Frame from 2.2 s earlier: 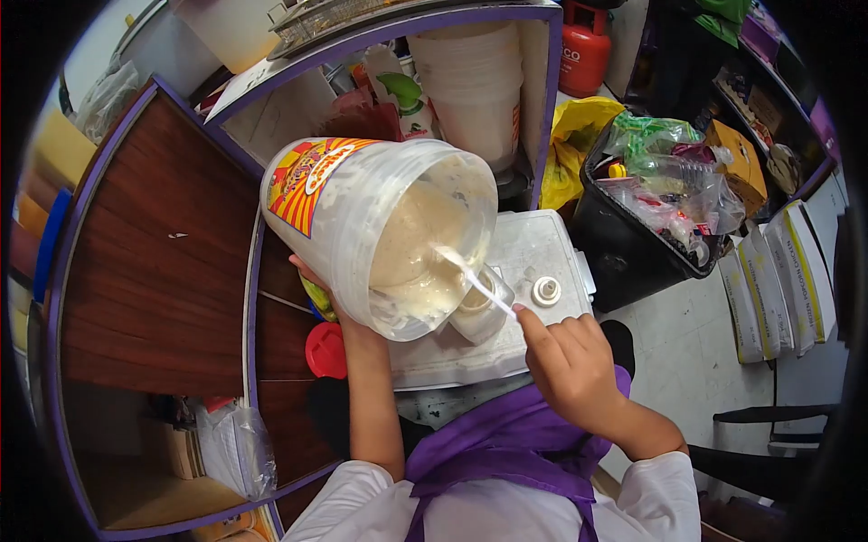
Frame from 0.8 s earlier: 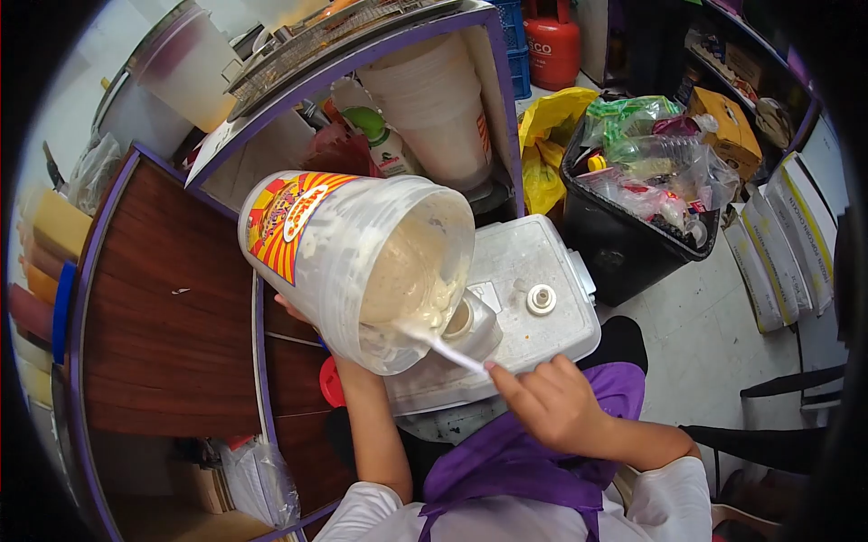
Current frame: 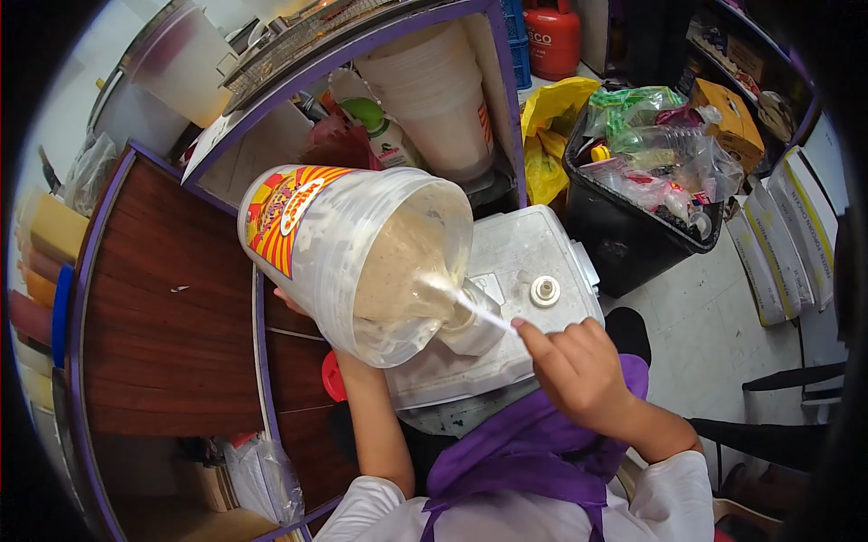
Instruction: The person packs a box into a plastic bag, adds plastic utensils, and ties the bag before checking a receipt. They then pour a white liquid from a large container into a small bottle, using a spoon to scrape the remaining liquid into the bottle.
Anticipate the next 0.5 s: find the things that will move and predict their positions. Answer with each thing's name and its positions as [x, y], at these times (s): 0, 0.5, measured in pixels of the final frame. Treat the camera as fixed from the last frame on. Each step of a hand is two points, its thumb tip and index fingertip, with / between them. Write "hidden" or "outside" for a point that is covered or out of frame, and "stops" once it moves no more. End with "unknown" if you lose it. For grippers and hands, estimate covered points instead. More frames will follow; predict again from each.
white plastic spoon: [469, 304] [480, 288]

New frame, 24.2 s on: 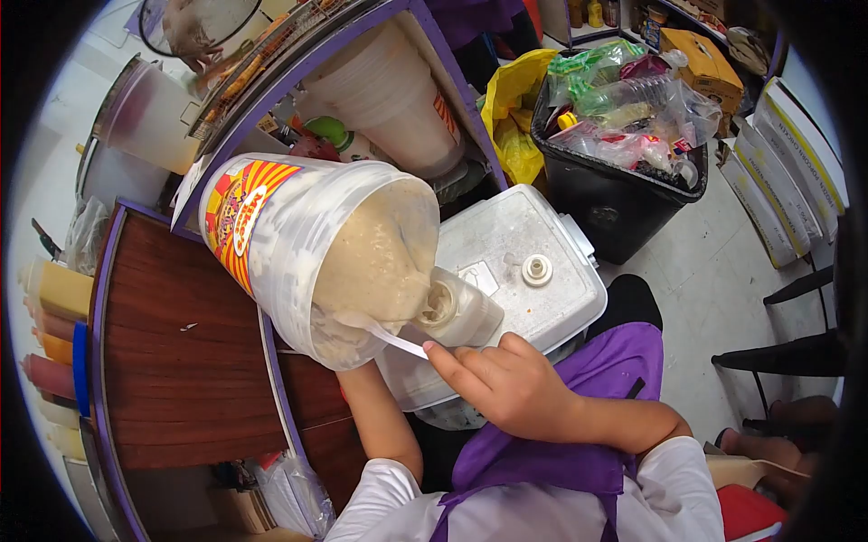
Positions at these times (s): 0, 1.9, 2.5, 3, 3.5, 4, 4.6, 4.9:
white plastic spoon: [385, 336] [443, 291] [423, 235] [430, 270] [444, 284] [440, 275] [420, 248] [430, 261]
right hand: [470, 383]/[437, 345] [525, 344]/[495, 304] [509, 291]/[479, 247] [515, 317]/[486, 279] [531, 329]/[498, 295] [530, 322]/[500, 284] [507, 301]/[478, 259] [516, 311]/[487, 269]

